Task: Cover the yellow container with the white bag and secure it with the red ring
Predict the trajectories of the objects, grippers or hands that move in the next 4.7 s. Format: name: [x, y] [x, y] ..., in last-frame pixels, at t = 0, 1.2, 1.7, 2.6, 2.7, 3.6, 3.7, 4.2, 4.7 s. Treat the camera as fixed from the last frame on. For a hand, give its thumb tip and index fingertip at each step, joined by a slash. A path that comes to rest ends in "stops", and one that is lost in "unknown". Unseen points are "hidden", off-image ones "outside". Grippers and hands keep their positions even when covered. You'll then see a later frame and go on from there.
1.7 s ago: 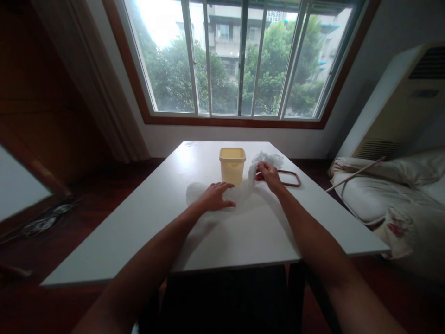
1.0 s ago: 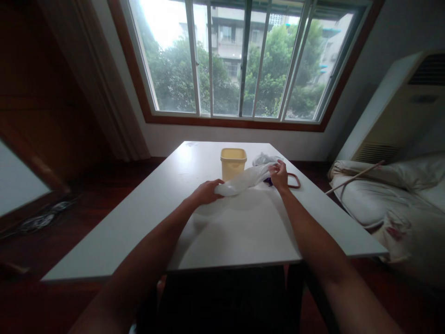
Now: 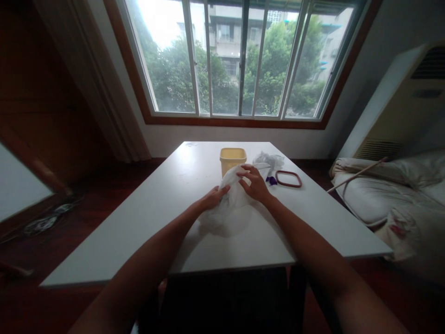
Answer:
white plastic bag: [229, 196] [241, 189] [237, 195] [239, 187] [240, 187] [242, 186] [243, 183] [244, 184] [250, 177]
left hand: [230, 186]/[230, 197] [212, 192]/[218, 184] [217, 192]/[227, 187] [203, 177]/[208, 171] [213, 182]/[215, 174] [209, 192]/[209, 188] [204, 187]/[203, 187] [222, 183]/[224, 177] [228, 165]/[224, 154]
right hand: [241, 180]/[237, 172] [269, 168]/[270, 174] [233, 190]/[229, 186] [268, 166]/[266, 173] [260, 168]/[259, 172] [267, 168]/[266, 166] [272, 164]/[272, 163] [230, 188]/[230, 174] [255, 168]/[255, 172]

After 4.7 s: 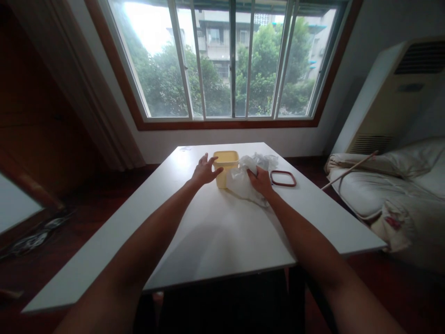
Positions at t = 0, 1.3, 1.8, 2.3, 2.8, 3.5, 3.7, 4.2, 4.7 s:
yellow plastic container: [225, 168] [224, 182] [226, 183] [227, 187] [232, 190] [223, 178] [224, 182] [225, 181] [227, 187]
white plastic bag: [243, 180] [247, 190] [253, 184] [251, 186] [247, 182] [241, 176] [236, 181] [240, 177] [235, 179]
left hand: [221, 169]/[216, 158] [227, 203]/[212, 167] [223, 197]/[218, 168] [229, 199]/[230, 175] [235, 205]/[237, 178] [226, 192]/[210, 165] [228, 194]/[218, 167] [229, 194]/[218, 168] [231, 197]/[229, 171]
right hand: [248, 170]/[249, 175] [237, 183]/[238, 184] [252, 167]/[254, 166] [231, 198]/[229, 193] unknown

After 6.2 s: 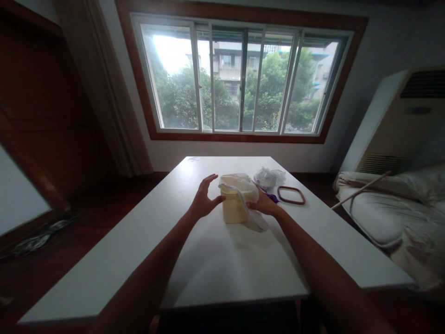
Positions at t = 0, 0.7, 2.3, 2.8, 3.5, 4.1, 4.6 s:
yellow plastic container: [236, 201] [238, 200] [240, 198] [240, 200] [234, 191] [241, 202] [239, 201]
left hand: [225, 196]/[218, 177] [216, 187]/[216, 189] [235, 209]/[222, 179] [227, 213]/[216, 182] [233, 213]/[217, 181] [238, 218]/[239, 192] [239, 218]/[235, 190]

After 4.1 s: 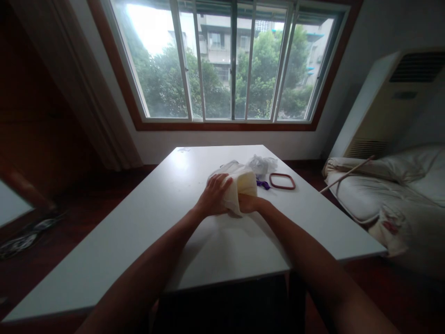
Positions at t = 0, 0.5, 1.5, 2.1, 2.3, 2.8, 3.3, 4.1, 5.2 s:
yellow plastic container: [234, 189] [231, 189] [237, 189] [224, 179] [219, 180] [225, 184] stops
white plastic bag: [235, 186] [234, 186] [238, 186] [229, 183] [224, 183] [230, 187] [227, 191] stops
red rectangular ring: [282, 181] [282, 181] [282, 181] [283, 181] [282, 179] [272, 158] [231, 160] [222, 167] [223, 170]
left hand: [232, 205]/[231, 179] [233, 205]/[228, 178] [234, 205]/[229, 178] [227, 196]/[204, 167] [223, 193]/[199, 167] [226, 195]/[208, 168] [214, 179]/[205, 160] [216, 179]/[213, 168] [215, 180]/[214, 172]
right hand: [229, 207]/[226, 207] [232, 186]/[226, 181] [233, 188]/[229, 189] [272, 173]/[270, 171] [275, 185]/[277, 183] [266, 165]/[265, 162] [232, 175]/[227, 172] [240, 176]/[237, 167] [237, 180]/[239, 174]

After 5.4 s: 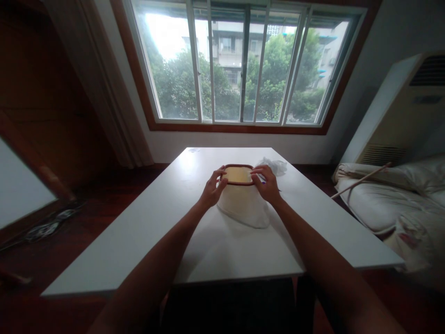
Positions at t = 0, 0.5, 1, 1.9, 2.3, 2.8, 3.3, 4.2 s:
yellow plastic container: [238, 189] [241, 191] [237, 190] [298, 175] [292, 173] stops
white plastic bag: [242, 199] [244, 204] [240, 203] [292, 181] [289, 179] [294, 177] stops
red rectangular ring: [238, 174] [241, 176] [237, 173] [301, 161] [295, 159] stops
left hand: [226, 179]/[227, 174] [227, 178]/[228, 174] [228, 185]/[227, 177] [237, 208]/[236, 200] [237, 206]/[236, 197] [225, 190]/[217, 180] unknown
right hand: [253, 176]/[251, 174] [256, 179]/[250, 179] [239, 194]/[251, 168] [292, 169]/[314, 162] [287, 166]/[305, 156] [241, 194]/[247, 182] [242, 194]/[249, 187] [245, 190]/[250, 181]

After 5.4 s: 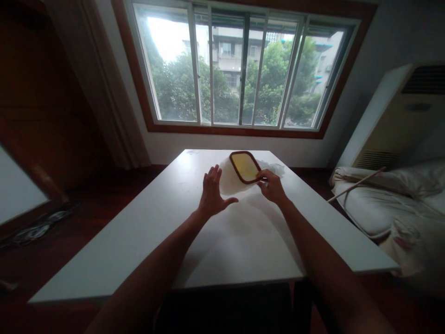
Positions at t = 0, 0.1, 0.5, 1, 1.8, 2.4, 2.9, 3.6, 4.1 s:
yellow plastic container: [239, 173] [231, 181] [229, 181] [227, 180] [233, 180] stops
white plastic bag: [235, 177] [231, 186] [229, 187] [229, 182] [233, 183] [233, 183] [233, 183] [233, 183] [237, 183]
red rectangular ring: [245, 167] [236, 174] [233, 176] [261, 156] [231, 171] [182, 168] [181, 193] stops
left hand: [237, 199]/[220, 169] [236, 199]/[217, 167] [231, 199]/[213, 167] [225, 197]/[212, 167] [227, 191]/[223, 174] [188, 172]/[183, 174] [206, 191]/[199, 192] [217, 186]/[216, 191] [223, 195]/[221, 196]
right hand: [259, 183]/[257, 179] [254, 188]/[251, 184] [246, 191]/[243, 189] [269, 169]/[265, 170] [244, 188]/[239, 185] [254, 180]/[258, 167] [248, 194]/[252, 178] [250, 187]/[254, 192] [235, 197]/[243, 199]

